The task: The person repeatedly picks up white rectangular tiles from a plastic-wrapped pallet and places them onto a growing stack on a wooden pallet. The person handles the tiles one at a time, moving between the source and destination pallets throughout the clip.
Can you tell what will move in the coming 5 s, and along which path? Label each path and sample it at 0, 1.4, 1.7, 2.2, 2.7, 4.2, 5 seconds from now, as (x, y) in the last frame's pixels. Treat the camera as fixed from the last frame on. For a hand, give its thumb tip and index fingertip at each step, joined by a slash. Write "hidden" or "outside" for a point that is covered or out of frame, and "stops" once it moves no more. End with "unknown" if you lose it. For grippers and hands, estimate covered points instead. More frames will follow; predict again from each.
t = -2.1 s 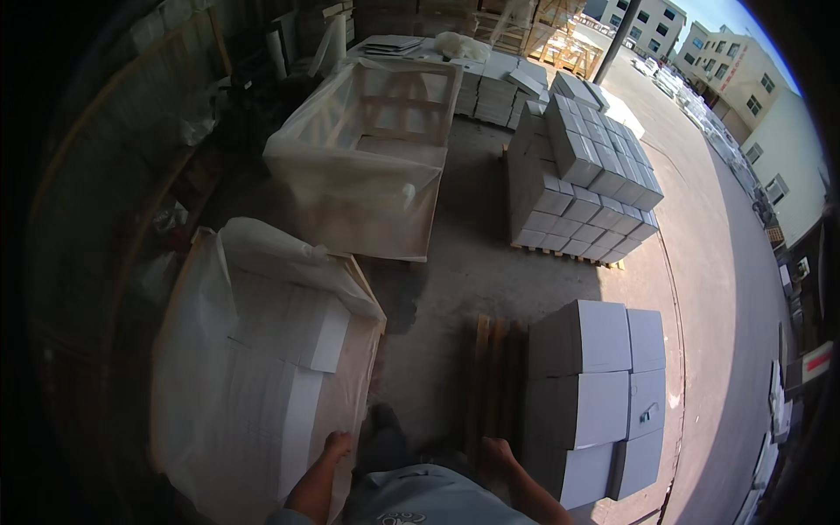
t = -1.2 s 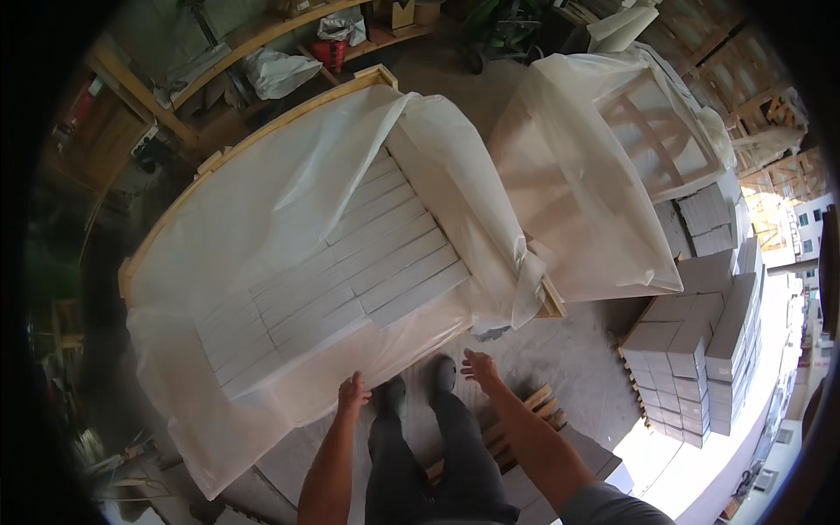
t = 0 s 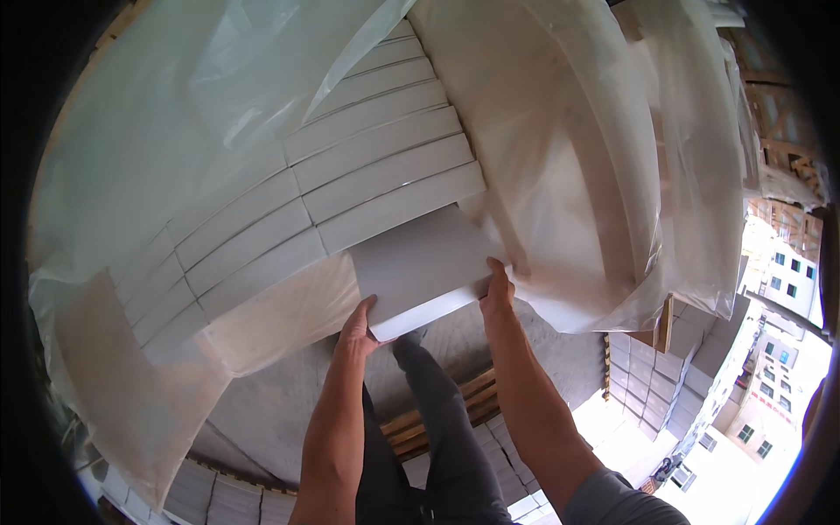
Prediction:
white rectangular tile box: (423, 269) (415, 423) (392, 473) (344, 497) outside outside outside
left hand: (374, 295)/(382, 299) (363, 405)/(361, 403) (375, 446)/(362, 439) (369, 476)/(358, 463) outside (464, 514)/(458, 507) (399, 489)/(398, 472)
right hand: (492, 259)/(489, 261) (464, 438)/(450, 444) (421, 506)/(400, 507) (342, 519)/(323, 508) outside outside outside/(326, 524)

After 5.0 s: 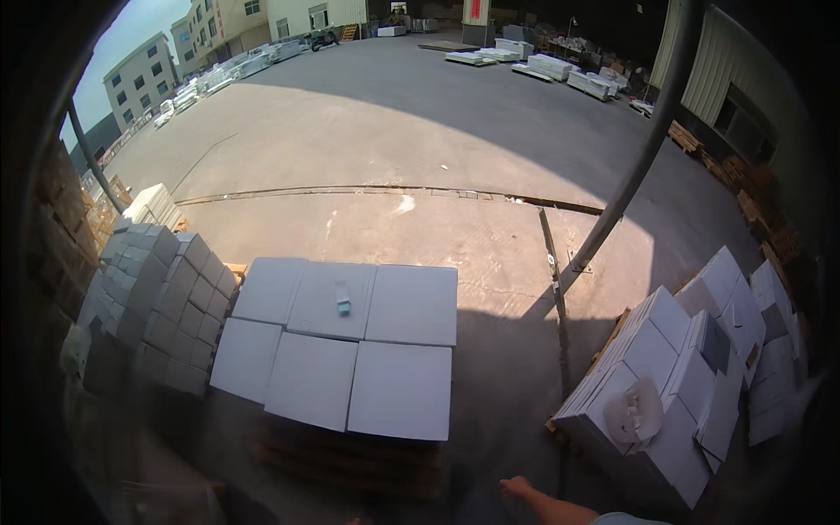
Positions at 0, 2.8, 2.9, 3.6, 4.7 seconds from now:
left hand: (364, 516)/(361, 516) outside outside outside outside
right hand: (499, 481)/(500, 489) outside outside (319, 524)/(319, 523) outside

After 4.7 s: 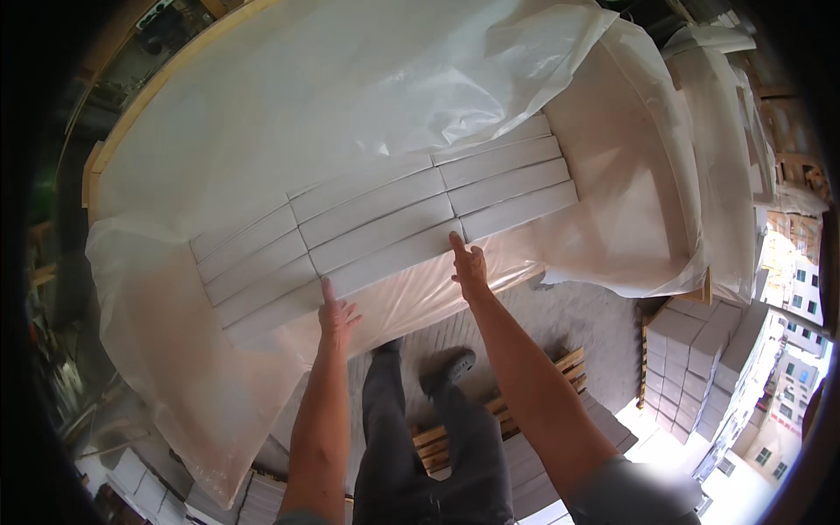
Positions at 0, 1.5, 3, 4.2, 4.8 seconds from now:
white rectangular tile box: (391, 259) (410, 276) (479, 432) (575, 429) (563, 396)
left hand: (330, 281)/(338, 297) (348, 301)/(356, 300) (447, 386)/(427, 389) (591, 407)/(585, 394) (581, 349)/(574, 351)
right hand: (457, 237)/(467, 252) (461, 256)/(461, 262) (485, 455)/(464, 460) (537, 445)/(522, 434) (531, 408)/(517, 394)

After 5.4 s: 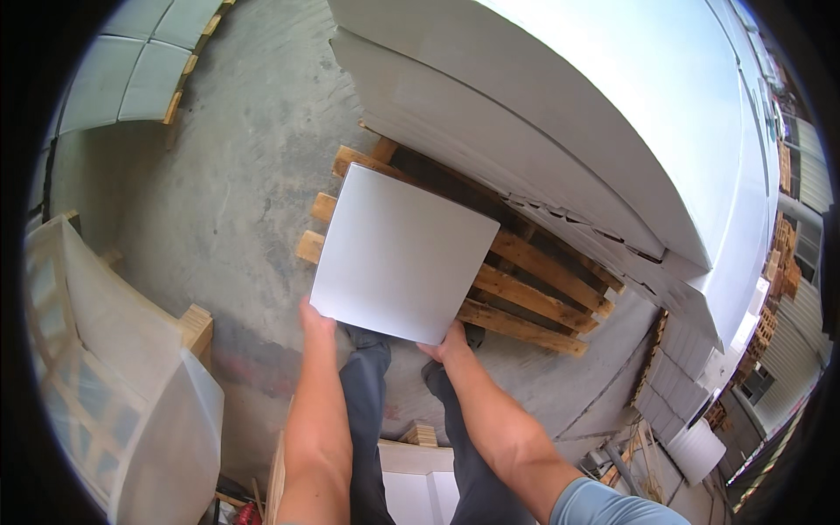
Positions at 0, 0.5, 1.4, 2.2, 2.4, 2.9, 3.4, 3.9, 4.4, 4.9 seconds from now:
white rectangular tile box: (404, 253) (409, 224) (379, 241) stops
left hand: (310, 293)/(322, 281) (302, 270)/(319, 268) (288, 484)/(296, 477) outside outside outside (545, 510)/(548, 503) (497, 518)/(501, 505) (486, 518)/(494, 501) (495, 511)/(502, 498)
right hand: (438, 307)/(429, 303) (457, 301)/(442, 310) (510, 471)/(501, 450) (577, 432)/(578, 420) outside/(500, 517) outside outside/(442, 520) outside/(449, 519) (439, 524)/(433, 510) (448, 519)/(440, 508)

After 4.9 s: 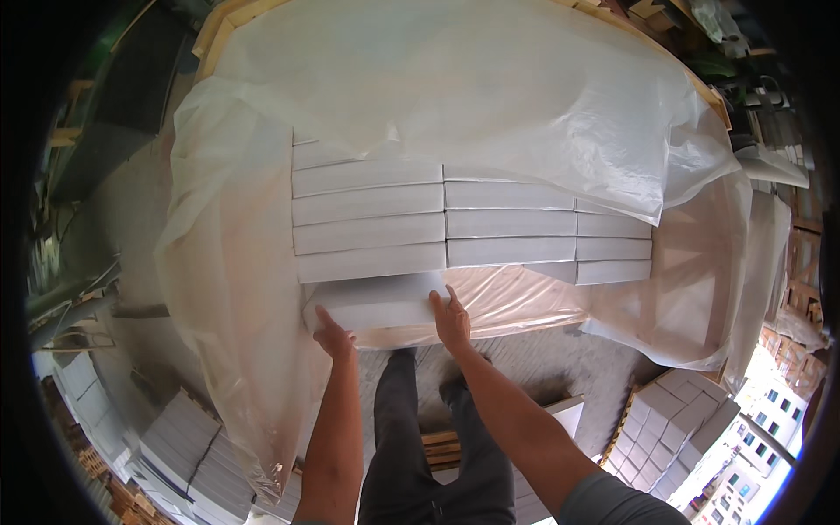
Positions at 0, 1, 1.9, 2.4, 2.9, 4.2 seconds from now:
white rectangular tile box: (377, 302) (399, 332) (449, 434) (483, 465) (501, 470) (497, 448)
left hand: (321, 307)/(327, 325) (351, 359)/(363, 366) (435, 405)/(410, 402) (506, 437)/(486, 426) (534, 444)/(526, 428) (539, 421)/(528, 416)
right hand: (435, 296)/(446, 294) (441, 317)/(452, 331) (483, 469)/(465, 476) (489, 496)/(465, 493) (483, 502)/(463, 493) (460, 457)/(455, 440)

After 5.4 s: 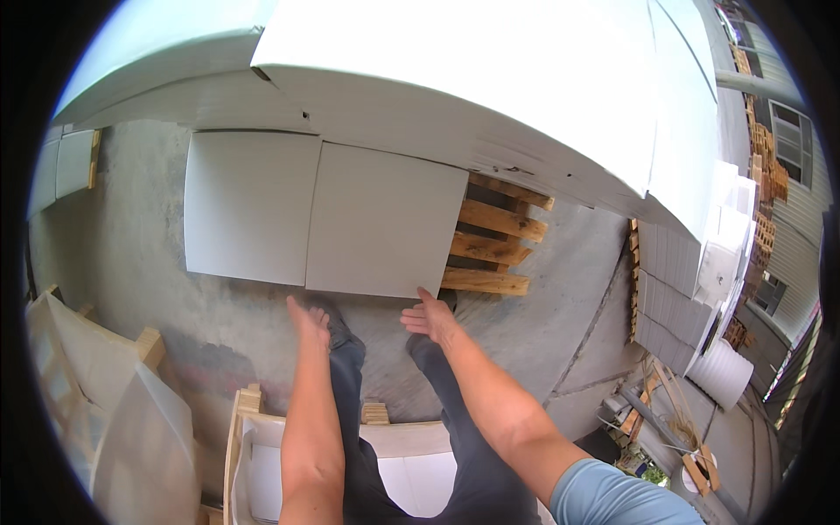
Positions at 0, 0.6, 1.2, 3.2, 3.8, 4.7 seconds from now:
left hand: (292, 293)/(311, 303) (253, 398)/(265, 394) (294, 506)/(312, 501) (475, 516)/(481, 502) (477, 512)/(481, 496) (346, 517)/(349, 497)
right hand: (428, 290)/(419, 303) (514, 396)/(505, 398) (550, 406)/(541, 409) (309, 523)/(322, 508) outside/(312, 521) (265, 510)/(261, 492)

